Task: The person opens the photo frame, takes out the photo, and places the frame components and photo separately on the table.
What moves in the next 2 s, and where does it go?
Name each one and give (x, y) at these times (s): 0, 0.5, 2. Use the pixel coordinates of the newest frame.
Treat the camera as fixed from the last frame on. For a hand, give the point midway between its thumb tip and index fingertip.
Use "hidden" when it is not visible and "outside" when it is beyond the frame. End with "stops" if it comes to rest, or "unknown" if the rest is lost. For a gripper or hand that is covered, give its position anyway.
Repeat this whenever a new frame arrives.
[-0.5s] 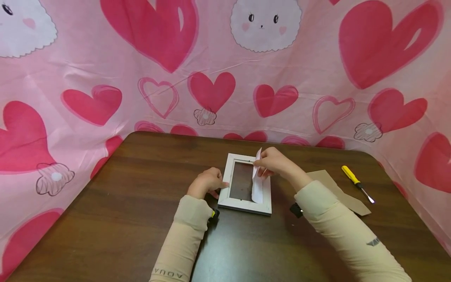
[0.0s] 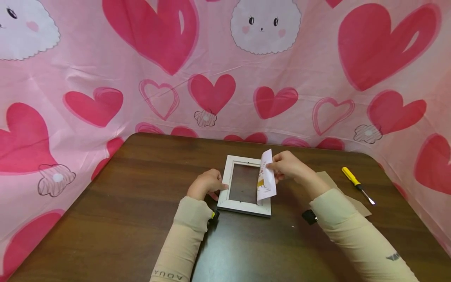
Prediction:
white photo with floral print: (266, 178) (275, 176) (294, 196)
right hand: (268, 170) (279, 167) (306, 195)

